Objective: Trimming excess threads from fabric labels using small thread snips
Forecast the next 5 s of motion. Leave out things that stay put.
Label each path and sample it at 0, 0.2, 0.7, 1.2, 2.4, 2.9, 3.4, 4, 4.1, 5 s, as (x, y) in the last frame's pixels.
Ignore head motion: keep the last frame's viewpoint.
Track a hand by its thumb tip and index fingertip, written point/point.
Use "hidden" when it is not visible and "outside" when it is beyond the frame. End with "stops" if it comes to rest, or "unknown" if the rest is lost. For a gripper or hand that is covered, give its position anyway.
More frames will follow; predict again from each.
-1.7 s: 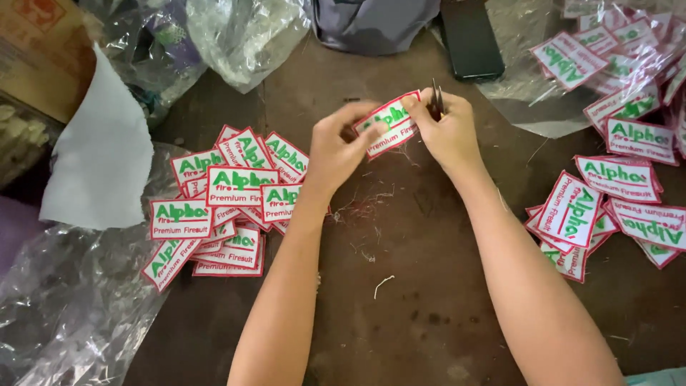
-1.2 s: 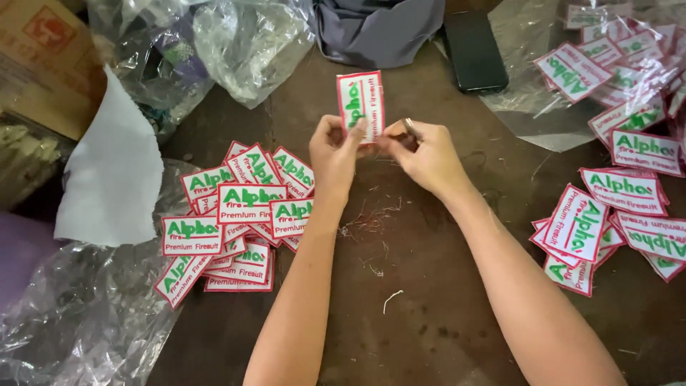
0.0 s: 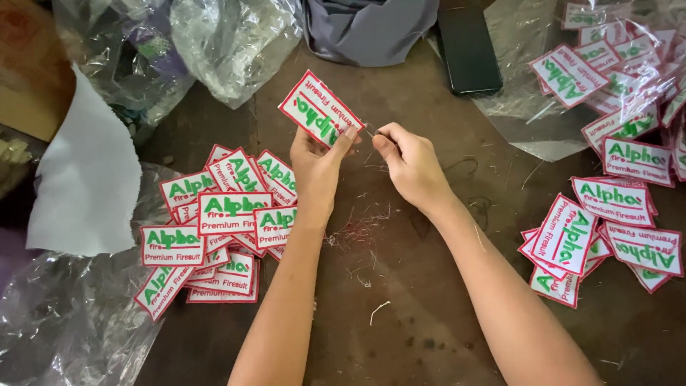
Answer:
white Alpha fabric label with red border: (320, 110) (325, 110) (328, 110) (326, 111) (326, 111) (328, 110) (331, 110) (357, 140) (351, 143) (359, 150)
yellow-handled thread snips: (376, 136) (377, 135) (379, 137) (379, 136) (379, 132) (382, 130) (384, 133) (404, 137) (400, 138) (379, 136)
left hand: (355, 128)/(336, 122) (359, 128)/(342, 123) (361, 131)/(342, 123) (359, 129)/(340, 125) (361, 126)/(344, 126) (362, 128)/(344, 125) (363, 129)/(344, 125) (377, 129)/(375, 127) (363, 129)/(364, 129) (360, 130)/(358, 131)

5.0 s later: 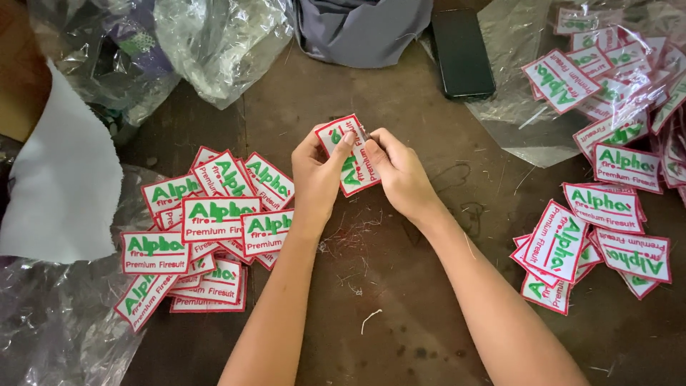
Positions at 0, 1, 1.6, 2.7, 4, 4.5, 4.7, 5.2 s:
white Alpha fabric label with red border: (349, 154) (347, 153) (349, 153) (355, 180) (356, 182) (360, 181) (361, 181) (368, 155)
yellow-handled thread snips: (371, 140) (366, 137) (376, 129) hidden hidden hidden (402, 160) (428, 151)
left hand: (351, 134)/(350, 135) (347, 132)/(347, 136) (349, 131)/(346, 132) (362, 150)/(361, 140) (365, 155)/(353, 137) (366, 154)/(354, 138) (366, 152)/(355, 138) (373, 168)/(359, 141)
right hand: (365, 142)/(359, 160) (365, 145)/(362, 161) (380, 134)/(370, 153) (378, 151)/(379, 174) (374, 155)/(377, 178) (387, 141)/(379, 162) (367, 157)/(372, 161) (395, 133)/(398, 134)

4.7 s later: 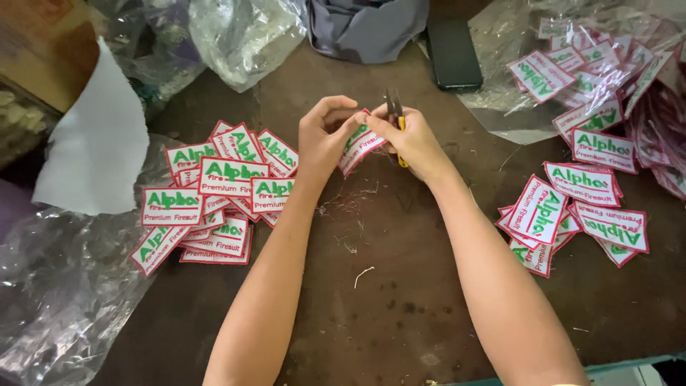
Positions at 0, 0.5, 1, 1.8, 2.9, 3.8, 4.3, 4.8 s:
white Alpha fabric label with red border: (360, 142) (367, 121) (375, 119) (374, 122) (353, 222) (358, 220) (359, 225) (361, 232)
yellow-handled thread snips: (397, 122) (420, 119) (430, 121) (427, 124) (374, 220) (371, 224) stops
left hand: (365, 114)/(356, 102) (371, 130)/(360, 106) (362, 120)/(353, 106) (346, 114)/(349, 117) (345, 233)/(354, 231) (332, 227)/(353, 229) (344, 241)/(357, 229) (348, 243)/(357, 246)
right hand: (366, 118)/(370, 125) (391, 102)/(394, 105) (401, 104)/(402, 108) (399, 108)/(401, 111) (375, 223)/(370, 202) (374, 228)/(379, 213) (372, 233)/(382, 216) (373, 229)/(381, 222)

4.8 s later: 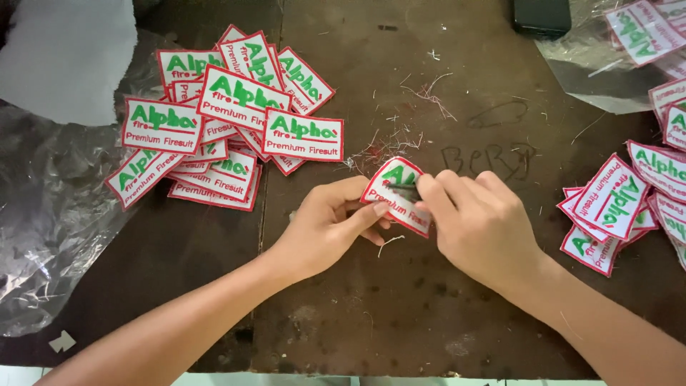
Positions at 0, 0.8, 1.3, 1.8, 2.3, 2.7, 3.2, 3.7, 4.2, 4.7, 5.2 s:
white Alpha fabric label with red border: (404, 195) (401, 184) (399, 187) (406, 190) (410, 180) (409, 190) (412, 183) (407, 175) (407, 183) (400, 174) (404, 171)
yellow-handled thread snips: (416, 191) (416, 201) (421, 191) (423, 201) (421, 199) (427, 195) (413, 203) (425, 191) (421, 201) (434, 192) (414, 199)
left hand: (386, 207)/(396, 212) (381, 203)/(391, 195) (371, 193)/(388, 188) (374, 188)/(391, 187) (373, 190)/(398, 189) (373, 190)/(398, 190) (377, 192)/(389, 182) (363, 180)/(376, 173) (375, 192)/(378, 187) (368, 186)/(370, 180) (372, 187)/(377, 177)
right hand: (419, 194)/(428, 186) (423, 206)/(424, 191) (424, 206)/(434, 182) (420, 221)/(430, 193) (417, 215)/(434, 193) (422, 214)/(437, 188) (409, 218)/(425, 200) (419, 207)/(442, 185) (411, 215)/(433, 195) (426, 211)/(444, 190) (414, 212)/(429, 198)

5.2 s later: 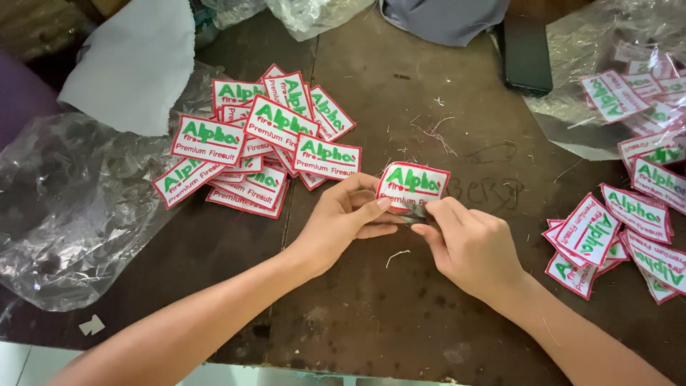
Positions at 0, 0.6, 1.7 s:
white Alpha fabric label with red border: (413, 188) (411, 187) (420, 201)
left hand: (386, 199)/(390, 192) (386, 199)/(389, 190) (396, 213)/(407, 215)

